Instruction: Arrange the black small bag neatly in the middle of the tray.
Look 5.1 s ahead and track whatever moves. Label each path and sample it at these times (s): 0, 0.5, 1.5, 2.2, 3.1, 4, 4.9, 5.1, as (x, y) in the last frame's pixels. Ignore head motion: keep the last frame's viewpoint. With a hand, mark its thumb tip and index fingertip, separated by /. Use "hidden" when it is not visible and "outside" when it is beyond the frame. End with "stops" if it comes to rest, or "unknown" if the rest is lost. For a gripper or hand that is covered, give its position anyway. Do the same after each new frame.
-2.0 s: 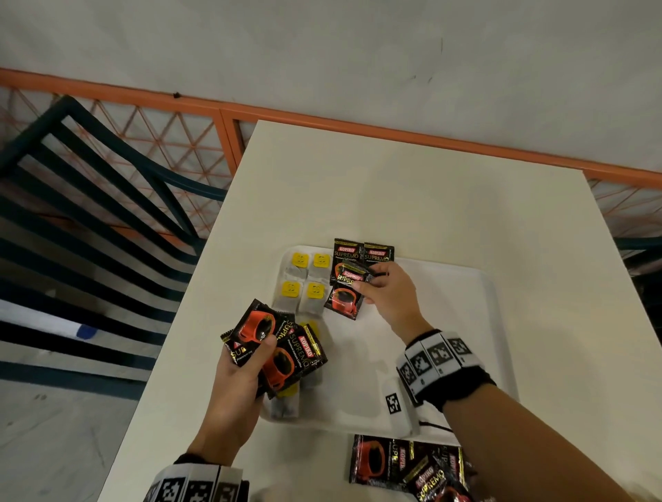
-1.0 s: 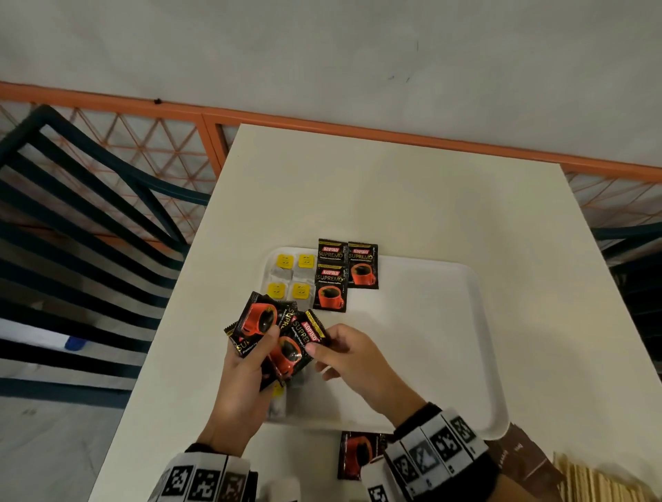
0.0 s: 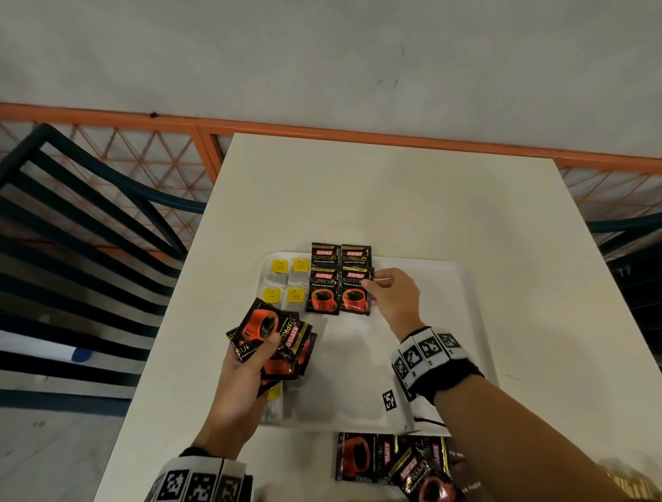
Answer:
bunch of black coffee sachets: (272, 342) (285, 341) (302, 362) (258, 353) (285, 360) (282, 355) (274, 354) (269, 358)
black coffee sachet: (274, 328) (291, 323) (323, 317) (322, 309) stops
black coffee sachet: hidden hidden hidden (263, 356) (303, 344) (361, 308) (352, 311) (352, 311)
black coffee sachet: hidden hidden hidden hidden hidden (315, 360) (315, 368) (309, 381)
left hand: (275, 334)/(269, 313) (293, 329)/(286, 306) (315, 372)/(316, 341) (269, 353)/(272, 335) (303, 358)/(302, 327) (290, 358)/(289, 328) (283, 357)/(285, 332) (279, 362)/(283, 337)
right hand: (364, 278)/(373, 276) (312, 321)/(316, 314) (334, 319)/(335, 311) (336, 312)/(335, 309) (313, 343)/(315, 334) (369, 312)/(376, 311) (326, 370)/(324, 362) (321, 375)/(318, 365)

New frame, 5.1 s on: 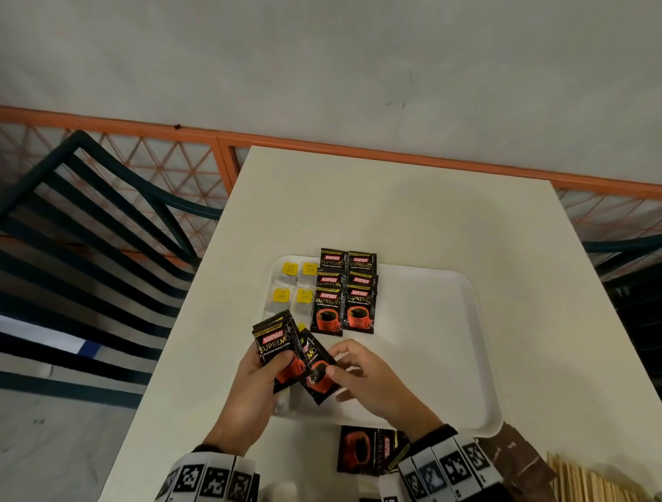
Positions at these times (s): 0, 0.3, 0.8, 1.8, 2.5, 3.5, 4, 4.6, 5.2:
bunch of black coffee sachets: (280, 349) (262, 353) (257, 360) (302, 357) (318, 348) (326, 347) stops
black coffee sachet: (319, 367) (325, 358) (325, 329) (327, 317) stops
black coffee sachet: hidden hidden hidden hidden hidden (422, 477) (396, 460) (382, 487) (447, 481)
left hand: (289, 354)/(293, 331) (271, 356)/(271, 333) (264, 363)/(265, 340) (301, 362)/(311, 346) (313, 354)/(314, 339) (372, 471)/(378, 439) (362, 484)/(367, 421) outside outside
right hand: (327, 368)/(325, 358) (341, 356)/(338, 354) (338, 332)/(341, 328) (362, 344)/(363, 340) (371, 335)/(381, 334) (420, 470)/(424, 446) (407, 467)/(417, 426) (385, 500)/(386, 446) (427, 475)/(425, 466)

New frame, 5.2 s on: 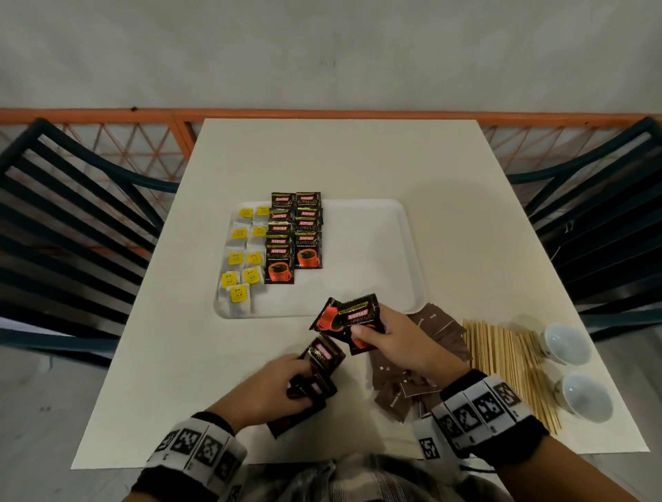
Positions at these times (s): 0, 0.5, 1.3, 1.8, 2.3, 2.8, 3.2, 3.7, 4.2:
bunch of black coffee sachets: (308, 383) (286, 345) (294, 348) (249, 337) (235, 329) (248, 325) (251, 334) (244, 343) (239, 337)
black coffee sachet: (362, 322) (372, 293) (332, 334) (321, 276) (296, 254) (292, 255) (279, 236) stops
black coffee sachet: hidden hidden hidden (247, 304) (217, 279) (229, 275) (254, 280) (255, 303) (237, 275)
left hand: (314, 399)/(316, 388) (295, 340)/(292, 305) (307, 315)/(315, 299) (250, 308)/(255, 294) (230, 299)/(236, 292) (244, 296)/(246, 284) (254, 313)/(249, 289) (251, 326)/(252, 295) (243, 321)/(242, 294)
right hand: (351, 325)/(349, 319) (359, 294)/(361, 279) (316, 335)/(329, 310) (340, 293)/(335, 290) (315, 275)/(319, 270) (305, 262)/(308, 264) (283, 288)/(276, 275) (274, 301)/(272, 286) (268, 295)/(265, 288)

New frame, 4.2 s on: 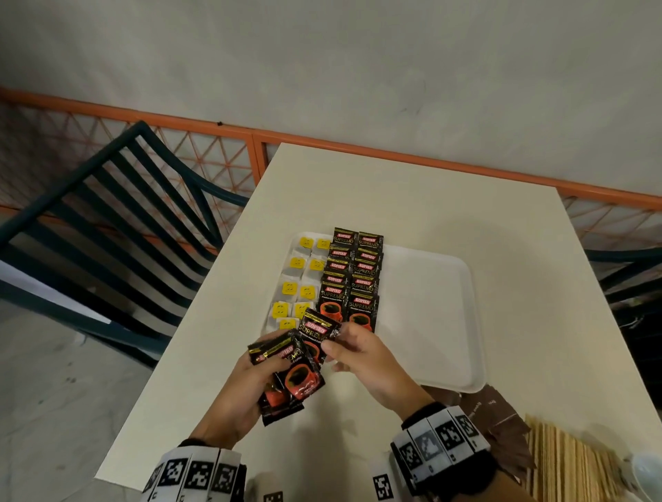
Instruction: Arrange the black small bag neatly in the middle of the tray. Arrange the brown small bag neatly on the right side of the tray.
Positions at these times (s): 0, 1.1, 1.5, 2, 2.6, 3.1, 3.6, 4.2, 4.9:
bunch of black coffee sachets: (283, 378) (285, 371) (292, 380) (295, 375) (300, 383) (300, 356) (323, 332) (322, 336) (327, 337)
black coffee sachet: (316, 333) (330, 319) (333, 309) stops
black coffee sachet: (297, 370) (300, 360) (319, 348) (362, 325) (361, 310) stops
black coffee sachet: hidden hidden hidden (298, 366) (314, 356) (355, 339) (357, 342) (353, 342) (362, 344)
bunch of brown sugar packets: (493, 419) (493, 419) (493, 419) (493, 419) (493, 419) (493, 419) (493, 419) (493, 419) (472, 438)
left hand: (292, 365)/(296, 335) (294, 358)/(290, 331) (300, 360)/(307, 338) (299, 367)/(297, 345) (313, 353)/(312, 338) (301, 350)/(306, 324) (327, 323)/(324, 318) (324, 330)/(310, 315) (438, 448)/(429, 397)
right hand: (324, 343)/(321, 333) (334, 309)/(337, 311) (328, 354)/(328, 351) (375, 332)/(377, 327) (332, 347)/(326, 342) (366, 349)/(368, 347) (372, 348)/(374, 345) (366, 348)/(371, 346) (480, 414)/(501, 388)

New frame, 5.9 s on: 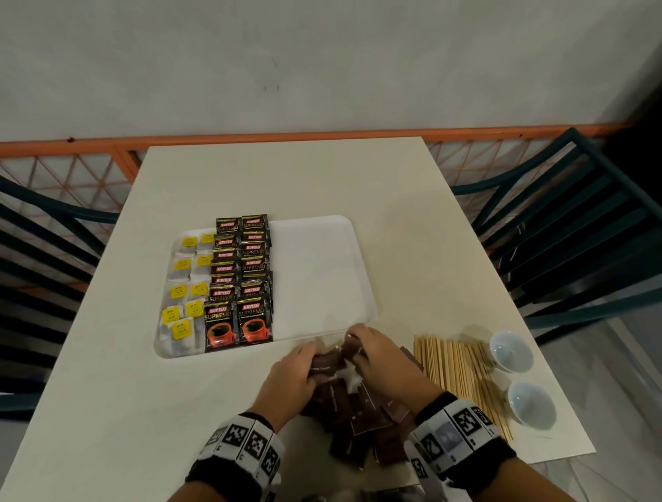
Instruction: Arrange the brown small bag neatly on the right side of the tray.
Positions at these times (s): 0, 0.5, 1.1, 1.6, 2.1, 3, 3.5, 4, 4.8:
bunch of brown sugar packets: (339, 367) (315, 333) (281, 365) (241, 388) (246, 386) (208, 344) (185, 314) (170, 274) (181, 258)
brown sugar packet: hidden hidden hidden hidden (296, 344) (249, 338) (221, 290) (281, 224) (278, 215)
left hand: (325, 370)/(326, 350) (305, 337)/(309, 324) (294, 329)/(316, 330) (266, 368)/(264, 339) (266, 353)/(269, 347) (238, 336)/(237, 305) (223, 317)/(224, 289) (190, 276)/(199, 261) (190, 272)/(199, 257)
right hand: (355, 352)/(344, 339) (326, 320)/(326, 300) (284, 350)/(277, 321) (308, 412)/(306, 363) (300, 358)/(297, 347) (276, 336)/(274, 331) (248, 296)/(248, 296) (297, 234)/(295, 231) (290, 220)/(295, 217)

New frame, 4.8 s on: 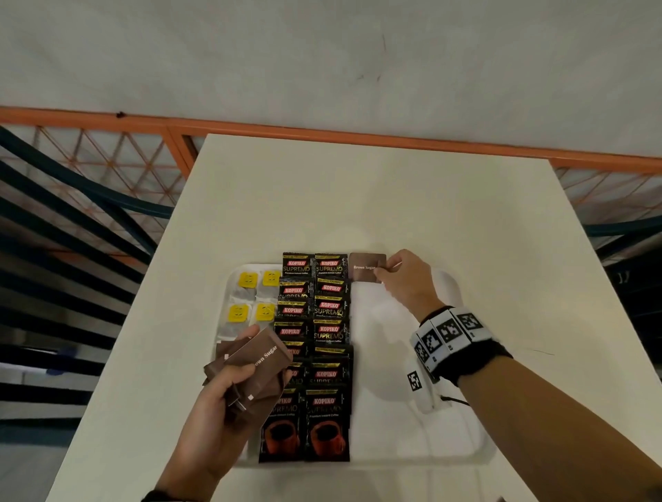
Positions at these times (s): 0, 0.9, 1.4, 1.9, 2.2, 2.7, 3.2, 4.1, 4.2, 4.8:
bunch of brown sugar packets: (251, 371) (271, 376) (266, 380) (277, 383) (281, 378) (280, 379) (282, 378) (281, 378) (286, 377) (294, 373)
brown sugar packet: (263, 358) (297, 351) (373, 276) (367, 275) stops
brown sugar packet: hidden hidden (272, 375) (290, 381) (298, 373) (312, 351) (316, 365) (371, 291) stops
left hand: (257, 374)/(265, 330) (286, 358)/(286, 330) (270, 362)/(283, 330) (284, 375)/(291, 336) (292, 367)/(292, 335) (299, 362)/(299, 334) (303, 359)/(299, 333) (292, 367)/(298, 342) (298, 369)/(303, 342) (311, 366)/(310, 344)
right hand: (376, 268)/(386, 268) (316, 350)/(311, 348) (386, 282)/(384, 277) (380, 275)/(387, 272) (371, 277)/(379, 275) (316, 350)/(319, 341) (331, 359)/(328, 336) (384, 287)/(385, 281) (380, 286)/(384, 281) (370, 283)/(372, 280)

